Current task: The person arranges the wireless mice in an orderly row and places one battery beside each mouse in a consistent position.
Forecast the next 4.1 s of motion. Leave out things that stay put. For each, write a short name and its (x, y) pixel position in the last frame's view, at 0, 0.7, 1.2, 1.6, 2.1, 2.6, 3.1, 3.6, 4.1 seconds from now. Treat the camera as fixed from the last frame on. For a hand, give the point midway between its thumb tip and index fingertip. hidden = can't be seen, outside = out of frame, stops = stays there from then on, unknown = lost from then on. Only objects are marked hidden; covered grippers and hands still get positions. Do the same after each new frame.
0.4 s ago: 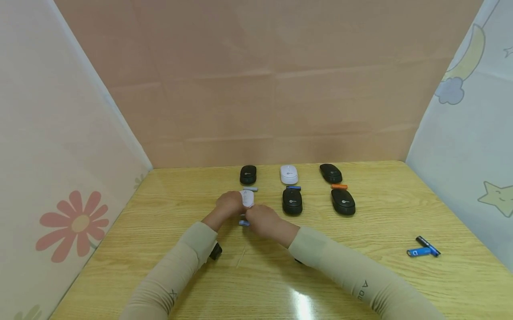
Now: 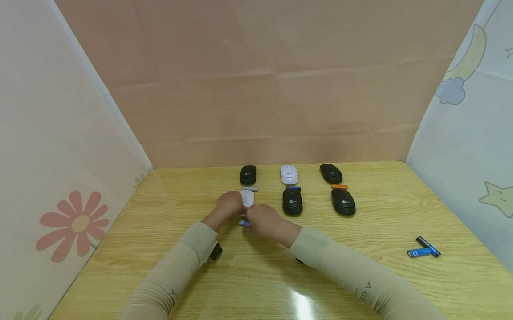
right hand: (254, 228) (266, 217) (283, 213) (295, 210) (313, 207) (332, 206) (348, 205) (365, 209) (389, 213)

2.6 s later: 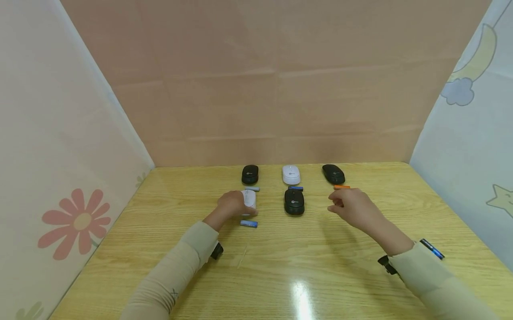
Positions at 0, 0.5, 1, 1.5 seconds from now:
right hand: (335, 207) (351, 206) (368, 211) (393, 215)

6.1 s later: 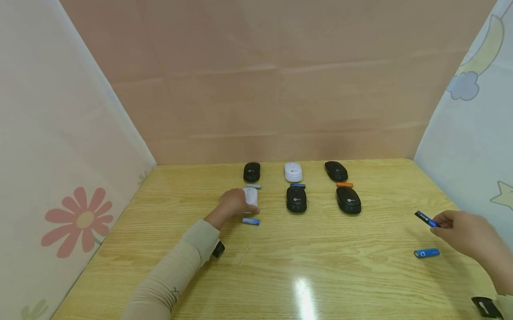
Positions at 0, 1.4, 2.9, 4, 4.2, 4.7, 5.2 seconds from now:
black and blue battery: (427, 220) (373, 204) (325, 213) (303, 218) stops
right hand: (445, 230) (384, 213) (336, 217) (314, 222) stops

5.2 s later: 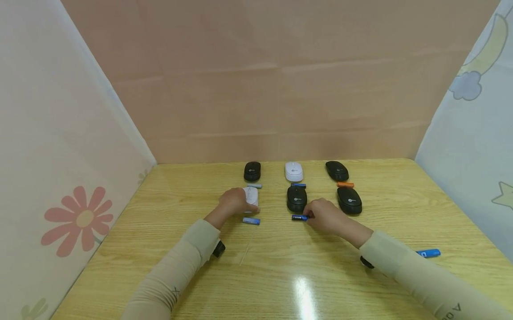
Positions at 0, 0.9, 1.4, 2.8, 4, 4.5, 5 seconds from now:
right hand: (311, 222) (312, 222) (312, 222) (332, 208) (383, 213) (408, 218) (432, 228)

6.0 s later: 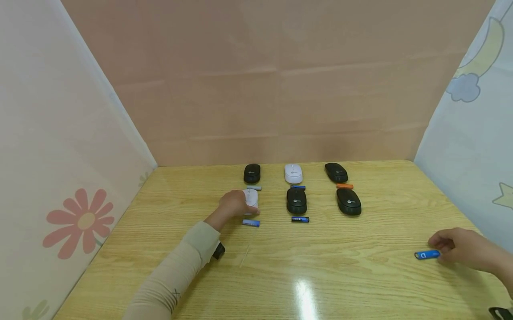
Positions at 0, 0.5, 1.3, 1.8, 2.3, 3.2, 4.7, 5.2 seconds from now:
bright blue battery: (427, 254) (427, 254) (427, 253) (427, 247) (419, 232) (391, 217) (358, 221) (357, 221)
right hand: (442, 256) (441, 256) (443, 258) (446, 255) (435, 240) (405, 223) (370, 227) (370, 226)

